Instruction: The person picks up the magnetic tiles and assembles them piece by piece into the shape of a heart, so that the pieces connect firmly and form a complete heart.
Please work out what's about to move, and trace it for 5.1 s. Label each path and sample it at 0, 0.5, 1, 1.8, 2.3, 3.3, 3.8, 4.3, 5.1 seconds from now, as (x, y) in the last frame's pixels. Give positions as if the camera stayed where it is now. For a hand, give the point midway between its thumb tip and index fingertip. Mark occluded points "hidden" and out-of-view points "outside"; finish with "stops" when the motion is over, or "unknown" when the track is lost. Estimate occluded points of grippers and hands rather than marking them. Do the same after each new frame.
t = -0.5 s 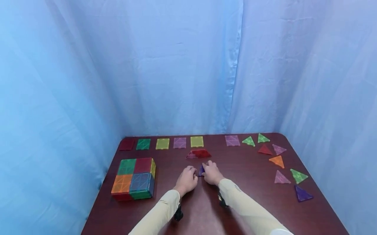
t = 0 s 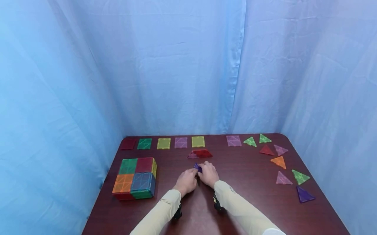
orange triangle tile: (279, 162) (279, 162) (279, 161) (244, 160) (215, 166) (200, 169) stops
red triangle tile: (267, 151) (267, 151) (267, 151) (267, 151) (267, 151) (267, 151) (267, 151) (266, 150) (233, 162)
right hand: (201, 168) (240, 162) (274, 167) (244, 166) (218, 172) (206, 174) (235, 160) (263, 157) (234, 167)

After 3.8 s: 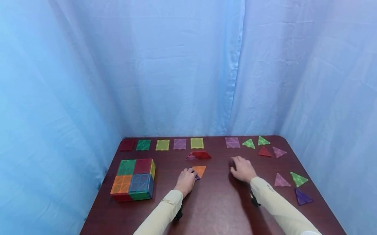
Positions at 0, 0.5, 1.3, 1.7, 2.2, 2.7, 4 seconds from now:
dark purple triangle tile: (196, 177) (197, 177) (197, 177) (196, 177) (195, 175) (195, 176) (192, 164)
orange triangle tile: (200, 170) (200, 170) (200, 170) (200, 170) (200, 171) (200, 171) (199, 161)
red triangle tile: (265, 152) (264, 151) (231, 163) (208, 172) (207, 174) (207, 174) (207, 163)
left hand: (199, 175) (199, 175) (199, 175) (200, 175) (196, 172) (197, 173) (193, 165)
right hand: (234, 161) (262, 159) (232, 169) (209, 179) (211, 172) (210, 173) (210, 161)

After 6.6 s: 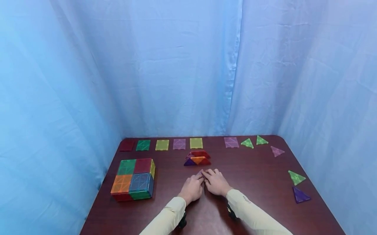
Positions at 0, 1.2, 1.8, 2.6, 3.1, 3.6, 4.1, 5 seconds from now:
green triangle tile: (296, 178) (287, 173) (232, 170) (203, 174) stops
dark purple triangle tile: (300, 196) (300, 196) (300, 196) (300, 196) (300, 196) (274, 183) (251, 172) (207, 177)
left hand: (206, 181) (200, 181) (200, 181) (203, 178) (201, 178) stops
right hand: (206, 175) (284, 180) (234, 177) (208, 181) (240, 177) unknown

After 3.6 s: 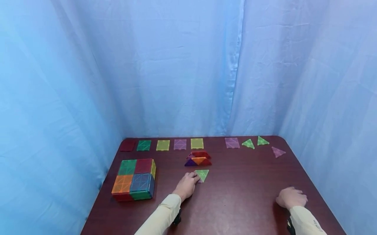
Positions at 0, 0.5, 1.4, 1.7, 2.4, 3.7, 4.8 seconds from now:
pink triangle tile: (198, 180) (198, 179) (198, 179) (197, 178) (192, 171) (191, 171) hidden
green triangle tile: (203, 174) (203, 174) (202, 174) (202, 175) (199, 168) (200, 168) (202, 182)
dark purple triangle tile: (275, 184) (252, 173) (208, 177) (209, 178) (207, 170) (208, 171) (208, 178)
left hand: (201, 179) (202, 179) (199, 178) (196, 176) (194, 168) (192, 172) (203, 180)

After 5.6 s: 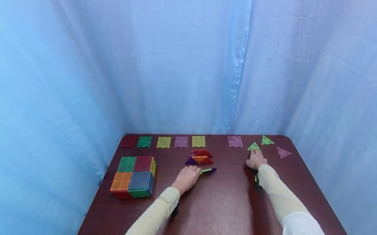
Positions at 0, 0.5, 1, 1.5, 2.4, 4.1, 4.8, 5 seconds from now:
green triangle tile: (254, 148) (254, 147) (254, 148) (254, 148) (244, 166) (202, 184) stops
pink triangle tile: (283, 153) (283, 153) (283, 153) (283, 153) (283, 153) (283, 152) (275, 159) (262, 164)
left hand: (204, 172) (201, 167) (201, 166) (201, 166) (202, 181) (202, 186) stops
right hand: (253, 155) (252, 154) (253, 155) (252, 155) (245, 174) (275, 157) (273, 164) (262, 169)

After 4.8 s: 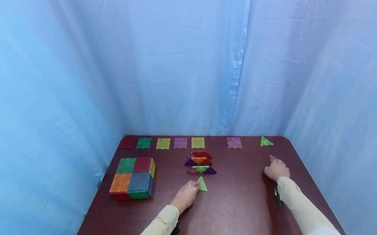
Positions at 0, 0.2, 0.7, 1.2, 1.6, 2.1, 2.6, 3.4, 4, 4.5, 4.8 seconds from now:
pink triangle tile: (274, 159) (261, 165) (234, 179) (207, 186) stops
green triangle tile: (266, 142) (266, 142) (266, 142) (266, 142) (266, 142) (266, 142) (263, 146) (258, 153) (231, 184) (212, 191) (212, 191)
right hand: (272, 165) (261, 170) (235, 186) (212, 193) (212, 192) (224, 178) unknown

